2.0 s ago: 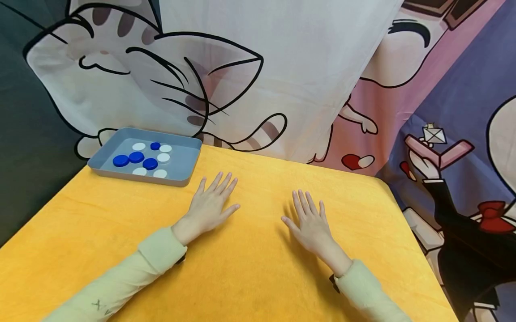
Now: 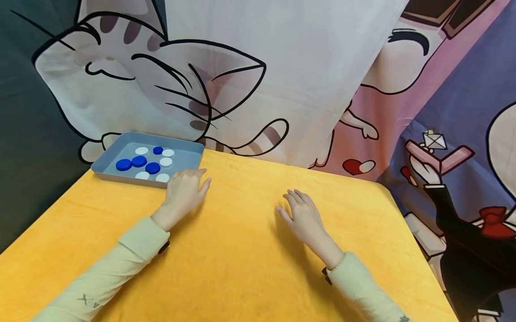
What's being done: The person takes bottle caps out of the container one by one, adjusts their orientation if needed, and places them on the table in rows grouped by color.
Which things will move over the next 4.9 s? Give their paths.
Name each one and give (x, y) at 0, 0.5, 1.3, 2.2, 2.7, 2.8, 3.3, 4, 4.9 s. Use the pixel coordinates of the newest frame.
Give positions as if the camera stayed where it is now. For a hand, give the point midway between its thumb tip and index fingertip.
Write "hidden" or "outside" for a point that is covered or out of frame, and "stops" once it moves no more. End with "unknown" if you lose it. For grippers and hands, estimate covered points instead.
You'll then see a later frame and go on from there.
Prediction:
gray-blue plastic tray: (148, 161) (148, 161) (148, 161) (149, 161) (149, 161) (149, 162) (152, 163) (161, 167) (174, 171)
white bottle cap: (141, 151) (141, 151) (141, 151) (141, 151) (142, 151) (142, 152) (144, 153) (153, 156) (165, 160)
large blue bottle cap: (139, 162) (139, 162) (139, 162) (139, 162) (139, 161) (139, 162) (142, 163) (151, 167) (164, 172)
left hand: (206, 175) (192, 171) (178, 177) (179, 185) (179, 184) (179, 184) (181, 185) (191, 191) (206, 197)
right hand: (280, 203) (277, 206) (276, 208) (274, 209) (274, 207) (274, 206) (274, 204) (275, 204) (272, 196)

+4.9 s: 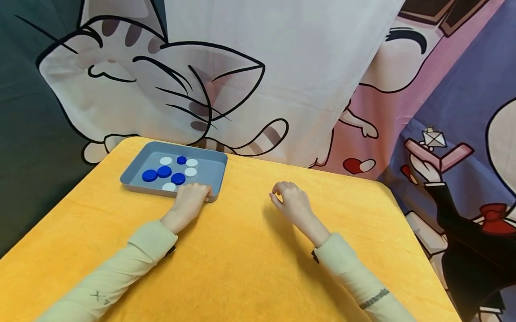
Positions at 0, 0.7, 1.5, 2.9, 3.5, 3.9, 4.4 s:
gray-blue plastic tray: (175, 171) (185, 175) (199, 179) (215, 184) (218, 185) (221, 186) (230, 189)
white bottle cap: (166, 160) (175, 163) (187, 167) (202, 173) (205, 173) (207, 174) (216, 177)
large blue bottle cap: (164, 172) (174, 175) (186, 179) (202, 184) (204, 186) (207, 186) (216, 189)
left hand: (206, 197) (217, 201) (230, 207) (246, 214) (249, 213) (256, 218) (256, 217)
right hand: (272, 195) (267, 185) (262, 177) (264, 189) (265, 192) (268, 194) (276, 196)

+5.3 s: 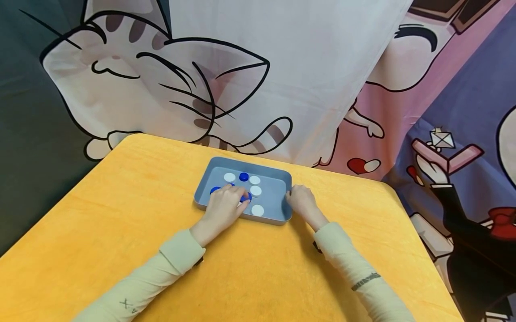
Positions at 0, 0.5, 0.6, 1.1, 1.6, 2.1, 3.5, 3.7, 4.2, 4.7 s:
gray-blue plastic tray: (244, 190) (251, 191) (251, 192) (257, 194) stops
white bottle cap: (229, 177) (236, 178) (237, 178) (243, 180) stops
large blue bottle cap: (231, 187) (240, 193) (240, 193) (244, 192) stops
left hand: (247, 200) (245, 197) (245, 196) (245, 196) (248, 193) (248, 179) (249, 169) (248, 171) (248, 175) (247, 178)
right hand: (290, 199) (297, 201) (298, 201) (304, 201) stops

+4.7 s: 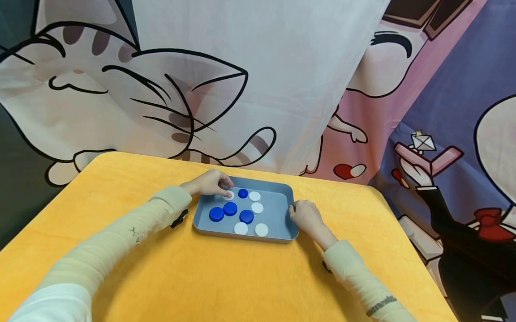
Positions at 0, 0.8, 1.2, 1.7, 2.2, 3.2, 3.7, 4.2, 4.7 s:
white bottle cap: (228, 195) (229, 195) (228, 195) (228, 192) (226, 187) (222, 195) (216, 210) (211, 237) (210, 252)
left hand: (231, 192) (230, 195) (229, 197) (229, 194) (226, 189) (224, 198) (218, 212) (213, 241) (212, 257)

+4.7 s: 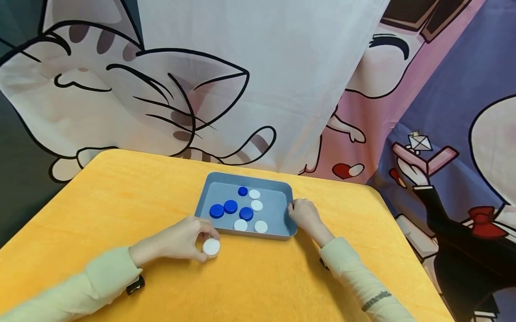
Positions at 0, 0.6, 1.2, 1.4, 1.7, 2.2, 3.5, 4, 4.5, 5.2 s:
left hand: (213, 252) (214, 254) (212, 256) (212, 256) (212, 256) (216, 253) (227, 206) (233, 199) (235, 198) (234, 205)

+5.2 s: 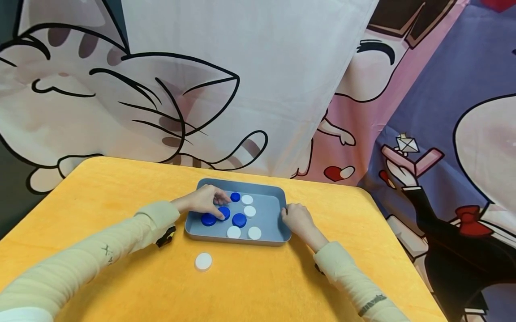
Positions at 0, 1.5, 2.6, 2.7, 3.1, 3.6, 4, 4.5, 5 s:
large blue bottle cap: (223, 213) (226, 206) (221, 217) (220, 221) (218, 238) (209, 255) (204, 268) (200, 285) (197, 291)
left hand: (226, 211) (227, 209) (222, 221) (222, 225) (220, 242) (211, 262) (207, 274) (202, 291) (201, 297)

